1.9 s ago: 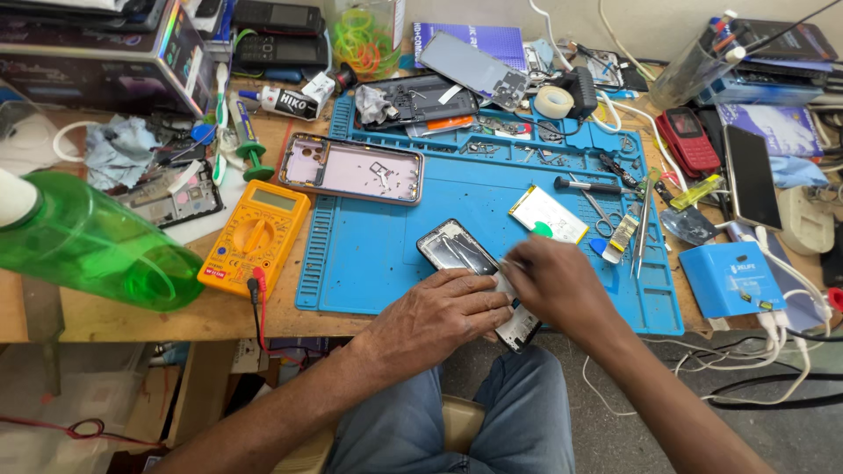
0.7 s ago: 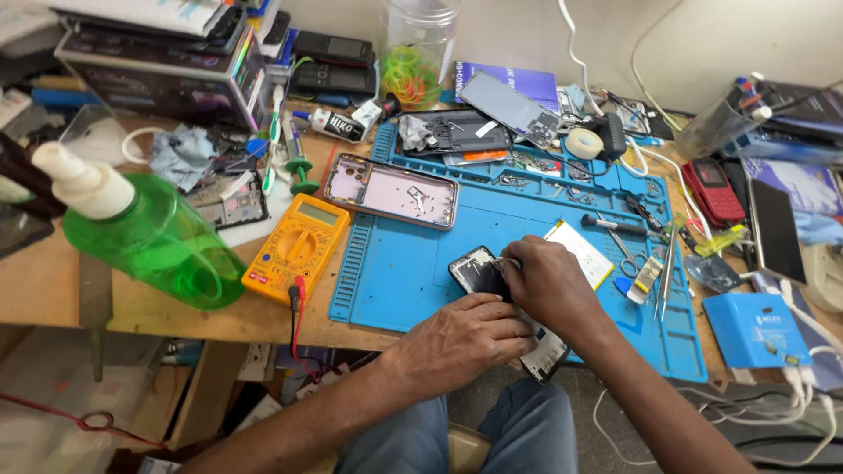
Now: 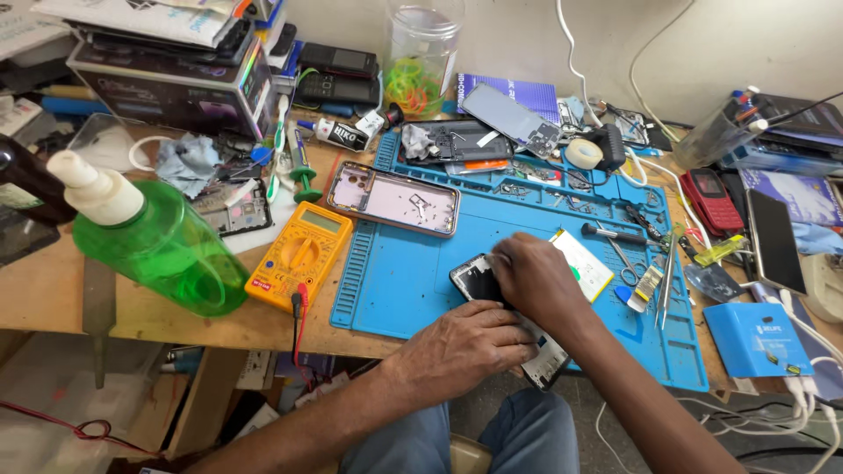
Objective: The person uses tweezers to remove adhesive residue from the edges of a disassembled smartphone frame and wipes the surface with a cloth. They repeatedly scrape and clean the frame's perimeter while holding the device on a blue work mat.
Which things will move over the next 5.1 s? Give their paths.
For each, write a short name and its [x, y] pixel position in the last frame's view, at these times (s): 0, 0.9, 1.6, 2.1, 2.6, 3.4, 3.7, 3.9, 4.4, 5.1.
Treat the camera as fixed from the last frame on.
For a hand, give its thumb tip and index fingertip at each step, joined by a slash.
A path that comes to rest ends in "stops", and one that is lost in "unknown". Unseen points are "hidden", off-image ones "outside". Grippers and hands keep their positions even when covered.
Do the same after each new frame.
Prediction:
disassembled smartphone frame: [510, 320] [506, 322] [506, 320] [505, 321] [502, 339] [505, 333] [504, 326] stops
small crumpled gray cloth: [489, 258] [499, 263] [487, 254] [499, 230] [511, 263] [563, 363] [553, 324] [553, 309] [578, 327] [524, 288]
left hand: [510, 362]/[530, 351] [510, 370]/[530, 355] [509, 378]/[531, 354] [507, 378]/[528, 354] [517, 375]/[525, 340] [359, 404]/[359, 354] [501, 402]/[529, 346] [506, 388]/[525, 345] [511, 403]/[526, 307] [512, 385]/[520, 325]
right hand: [494, 254]/[497, 252] [501, 265]/[500, 256] [490, 258]/[490, 250] [494, 232]/[495, 231] [518, 262]/[508, 246] [575, 370]/[567, 350] [556, 329]/[553, 308] [550, 310]/[543, 295] [584, 336]/[579, 313] [522, 286]/[521, 278]

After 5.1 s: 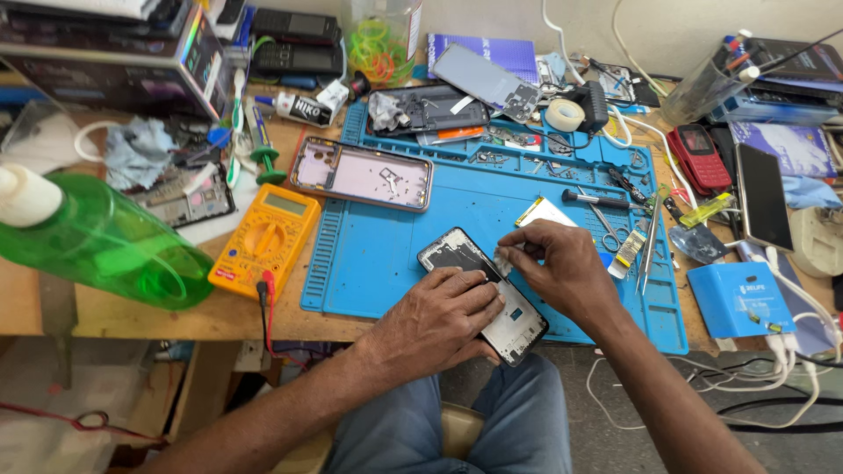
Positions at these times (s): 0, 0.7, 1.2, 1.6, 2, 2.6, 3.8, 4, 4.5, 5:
small crumpled gray cloth: [504, 259] [480, 244] [477, 243] [476, 242] [474, 242] [554, 290] [476, 255] [507, 295] stops
left hand: [493, 360]/[500, 299] [493, 360]/[497, 300] [493, 357]/[499, 299] [491, 358]/[501, 303] [493, 359]/[501, 303] [492, 366]/[499, 300] [485, 345]/[504, 327] [483, 342]/[502, 325] stops
right hand: [502, 258]/[502, 249] [480, 245]/[487, 241] [504, 276]/[521, 277] [485, 254]/[494, 250] [481, 240]/[483, 236] [562, 293]/[550, 268] [486, 252]/[489, 251] [510, 291]/[523, 295] [512, 294]/[533, 296] [510, 285]/[524, 285]

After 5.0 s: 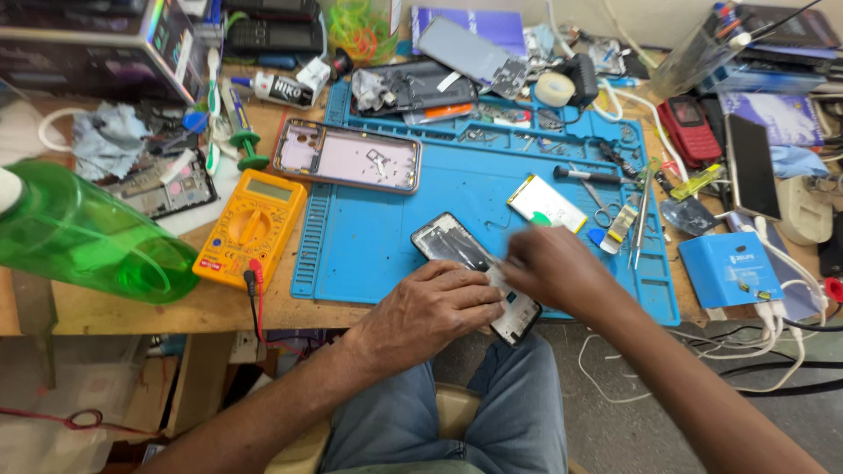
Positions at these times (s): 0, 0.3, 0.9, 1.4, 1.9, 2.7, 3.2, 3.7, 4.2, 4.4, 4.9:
small crumpled gray cloth: [497, 270] hidden hidden hidden hidden hidden hidden hidden hidden hidden [536, 238]
right hand: [503, 264]/[517, 263] [470, 235]/[479, 227] [460, 227]/[467, 221] [457, 227]/[466, 221] [480, 248]/[485, 243] [487, 251]/[497, 247] [491, 251]/[498, 247] [540, 301]/[549, 295] [537, 293]/[544, 286] [464, 227]/[471, 221] [626, 237]/[618, 199]

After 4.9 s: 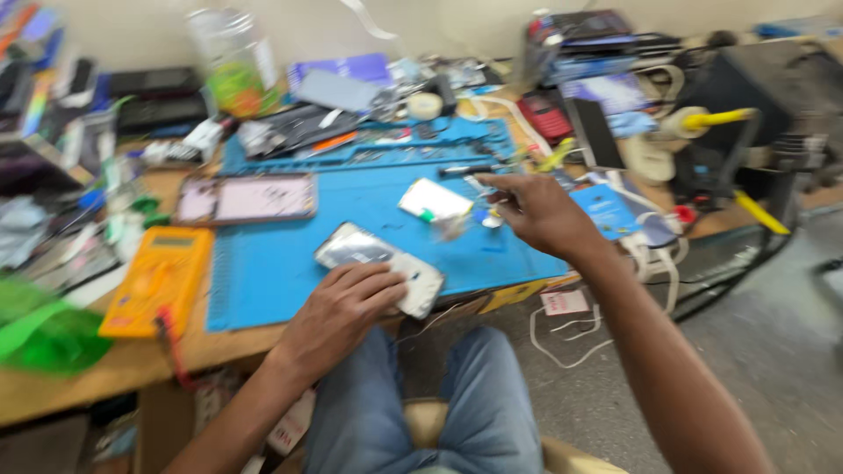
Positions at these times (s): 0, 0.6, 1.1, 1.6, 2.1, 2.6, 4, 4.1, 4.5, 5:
long metal tweezers: [530, 195] [537, 201] [534, 207] [481, 243] [448, 232] [446, 235] [432, 234] [443, 240] [443, 238] [484, 263]
left hand: [392, 311]/[406, 283] [387, 310]/[389, 273] [408, 316]/[419, 270] [406, 302]/[416, 268] [408, 301]/[418, 269] [406, 293]/[417, 271] [405, 301]/[408, 275] [405, 302]/[410, 276] [405, 299]/[412, 273] [402, 291]/[413, 266]
right hand: [501, 202]/[486, 173] [541, 212]/[544, 187] [514, 264]/[516, 220] [438, 246]/[433, 224] [402, 227]/[398, 214] [398, 228]/[394, 215] [391, 231]/[388, 220] [392, 231]/[388, 220] [404, 237]/[398, 225] [419, 245]/[414, 233]

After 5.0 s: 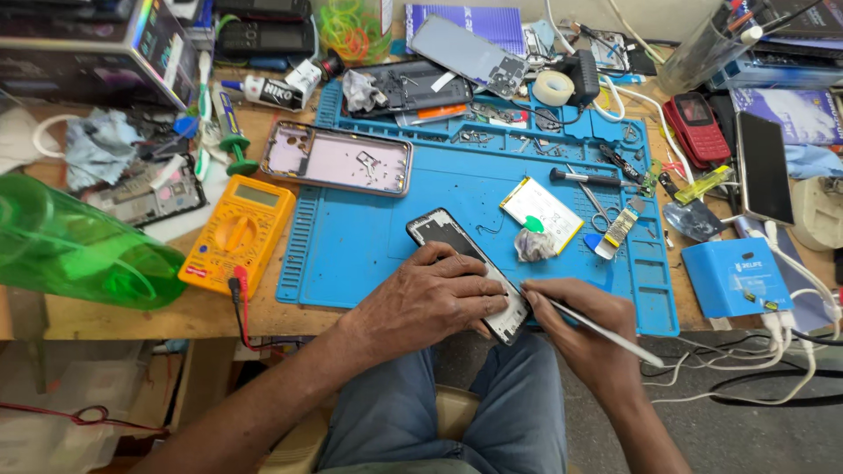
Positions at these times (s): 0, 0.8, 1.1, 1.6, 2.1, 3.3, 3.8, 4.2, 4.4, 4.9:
long metal tweezers: [594, 327] [546, 276] [601, 329] [595, 336] [578, 316] [579, 300] [575, 301] [541, 265] [550, 282] [526, 246]
left hand: [486, 327]/[505, 303] [484, 334]/[507, 309] [478, 330]/[504, 306] [478, 329]/[504, 304] [480, 331]/[504, 307] [472, 340]/[501, 310] stops
right hand: [518, 281]/[516, 264] [504, 264]/[501, 251] [544, 293]/[541, 280] [540, 299]/[537, 286] [525, 289]/[523, 272] [518, 269]/[517, 256] [515, 266]/[513, 253] [494, 253]/[493, 237] [490, 246]/[491, 233] [478, 238]/[478, 225]

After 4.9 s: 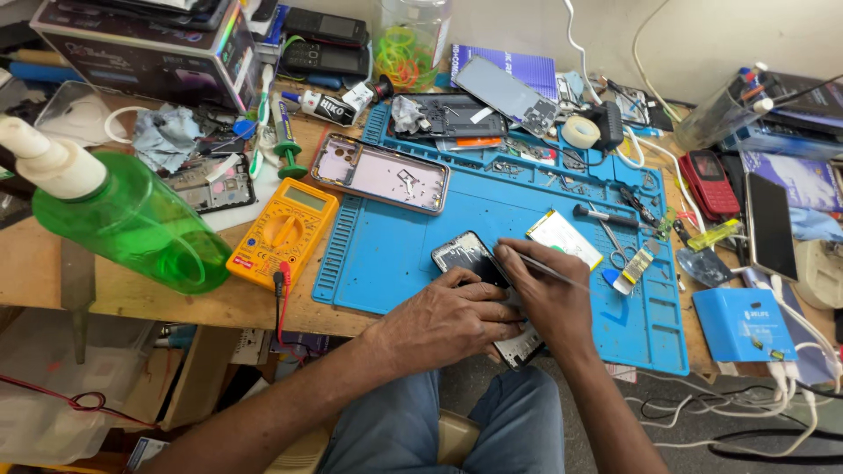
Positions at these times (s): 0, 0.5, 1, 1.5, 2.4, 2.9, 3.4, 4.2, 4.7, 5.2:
long metal tweezers: [551, 271] [531, 256] [532, 271] [529, 271] [532, 270] [529, 263] [533, 270] [530, 269] [529, 257] [524, 226]
right hand: [506, 260]/[506, 248] [498, 246]/[499, 236] [486, 249]/[486, 236] [481, 251]/[480, 238] [486, 247]/[485, 233] [479, 248]/[479, 234] [481, 248]/[481, 234] [483, 249]/[481, 237] [483, 240]/[484, 227] [481, 230]/[484, 222]

